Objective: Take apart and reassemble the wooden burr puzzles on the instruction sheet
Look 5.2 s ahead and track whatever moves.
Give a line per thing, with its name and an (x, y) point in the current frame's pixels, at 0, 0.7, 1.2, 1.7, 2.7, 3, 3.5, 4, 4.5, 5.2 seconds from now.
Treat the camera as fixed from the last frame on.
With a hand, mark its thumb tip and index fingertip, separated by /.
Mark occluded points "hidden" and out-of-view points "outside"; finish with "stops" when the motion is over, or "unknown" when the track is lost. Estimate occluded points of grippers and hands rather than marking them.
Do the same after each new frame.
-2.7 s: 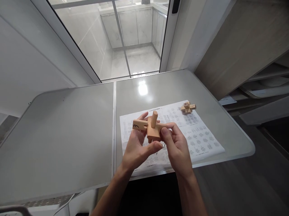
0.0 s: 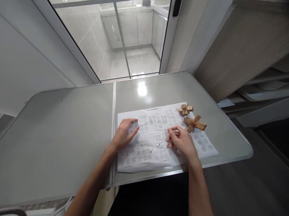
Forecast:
left hand: (138, 127)/(139, 122) (136, 119)/(138, 118) (137, 119)/(139, 119) stops
right hand: (167, 128)/(169, 134) (167, 134)/(168, 139) (166, 134)/(167, 139) (166, 135)/(167, 140) (165, 135)/(167, 140) (166, 135)/(166, 140) (165, 135)/(166, 140) stops

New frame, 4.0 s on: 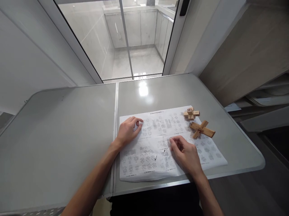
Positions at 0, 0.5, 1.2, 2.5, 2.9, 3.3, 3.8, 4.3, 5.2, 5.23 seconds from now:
small pale wooden burr puzzle: (191, 114) (191, 114) (191, 114) (191, 114) (191, 114) (191, 111) (181, 109) (167, 122) (155, 133) (155, 133)
left hand: (140, 124)/(143, 123) (140, 124)/(142, 123) (140, 124)/(143, 123) (140, 124)/(143, 123) (140, 124)/(143, 123) (140, 123)/(143, 123) (140, 124)/(143, 123) (140, 124)/(142, 121) (160, 143)/(155, 124) (159, 142)/(155, 124)
right hand: (171, 140)/(172, 145) (170, 140)/(171, 145) (170, 139)/(171, 145) (195, 105)/(185, 106) (195, 106)/(185, 106) (190, 104)/(186, 106) (175, 110)/(176, 113) (158, 128)/(165, 132) (154, 134)/(157, 136) (154, 134)/(156, 136)

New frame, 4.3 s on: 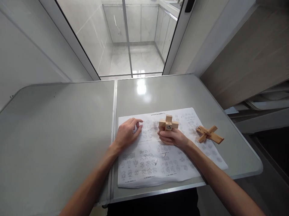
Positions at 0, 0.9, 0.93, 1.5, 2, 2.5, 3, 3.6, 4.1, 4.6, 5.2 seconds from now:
small pale wooden burr puzzle: (168, 125) (155, 135) (155, 135) (151, 129) (152, 130) (153, 133) stops
left hand: (140, 126)/(142, 123) (161, 147)/(157, 127) (161, 146)/(157, 127) (156, 137)/(150, 121) (155, 137)/(151, 124) (160, 144)/(156, 130) (160, 143)/(156, 130) (161, 143)/(155, 130) (158, 140)/(155, 126) (161, 144)/(156, 128) (161, 144)/(157, 129)
right hand: (160, 133)/(167, 136) (155, 137)/(157, 140) (155, 137)/(157, 139) (155, 129)/(156, 127) (157, 128)/(157, 129) (158, 130)/(162, 137) (158, 127)/(164, 137) (158, 127)/(164, 137) (159, 126)/(164, 136) (159, 126)/(160, 132) (158, 129)/(159, 130)

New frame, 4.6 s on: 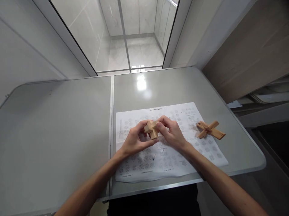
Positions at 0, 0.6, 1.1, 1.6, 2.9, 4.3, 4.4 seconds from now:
small pale wooden burr puzzle: (152, 130) (152, 130) (148, 124) (149, 124) (151, 129) hidden hidden
left hand: (159, 141)/(154, 125) (159, 141)/(155, 126) (155, 135)/(150, 119) (156, 135)/(150, 118) (157, 140)/(153, 124) (150, 129)/(143, 117) (150, 130)/(144, 117)
right hand: (157, 123)/(159, 129) (156, 126)/(157, 127) (153, 128)/(152, 126) (154, 127)/(152, 128) (156, 126)/(153, 131) (161, 117)/(159, 123) (164, 114)/(162, 121)

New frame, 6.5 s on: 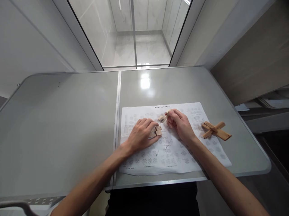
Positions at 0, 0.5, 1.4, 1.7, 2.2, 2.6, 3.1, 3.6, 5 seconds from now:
darker wooden cross puzzle: (215, 130) (215, 130) (215, 130) (215, 130) (215, 130) (215, 130) (215, 130) (215, 130) (202, 131)
pale notched wooden piece: (155, 129) (149, 120) (153, 125) (153, 125) (154, 128) (142, 118) (131, 112) (128, 111) (128, 111)
pale notched wooden piece: (155, 134) (150, 125) (154, 133) (154, 133) (155, 134) (143, 123) (134, 115) (130, 114) (130, 114)
pale notched wooden piece: (164, 118) (160, 128) (157, 123) (157, 123) (156, 124) (140, 114) (130, 109) (126, 107) (126, 107)
left hand: (159, 135)/(158, 128) (153, 125)/(149, 114) (159, 135)/(157, 119) (160, 136)/(157, 118) (161, 136)/(158, 121) (149, 121)/(141, 112) (138, 113)/(131, 106) (151, 123)/(149, 114) (155, 132)/(155, 134)
right hand: (169, 111)/(169, 118) (162, 124)/(164, 128) (156, 123)/(155, 123) (159, 121)/(156, 123) (162, 120)/(159, 119) (161, 122)/(159, 119) (161, 122)/(158, 122) (160, 122)/(158, 123) (207, 129)/(196, 124)

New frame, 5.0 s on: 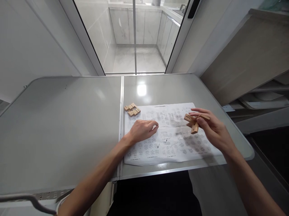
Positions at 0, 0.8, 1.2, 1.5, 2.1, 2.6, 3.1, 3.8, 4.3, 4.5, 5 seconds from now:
darker wooden cross puzzle: (196, 121) (165, 123) (161, 118) (156, 118) (154, 118) (154, 117) (154, 116) (157, 115) (157, 114) (157, 114) (154, 116)
left hand: (156, 126)/(156, 128) (163, 126)/(161, 119) (161, 121)/(159, 113) (165, 131)/(155, 106) (163, 129)/(156, 109) (161, 129)/(152, 106) (159, 125)/(155, 106) (154, 121)/(159, 106) (155, 119)/(159, 105) (155, 119)/(159, 105) (156, 122)/(156, 105)
right hand: (199, 118)/(190, 116) (172, 119)/(161, 115) (167, 115)/(164, 117) (161, 115)/(160, 115) (159, 113)/(157, 113) (160, 115)/(158, 114) (160, 116)/(159, 116) (163, 113)/(165, 114) (158, 120)/(166, 125) (158, 120)/(166, 125) (159, 118)/(163, 123)

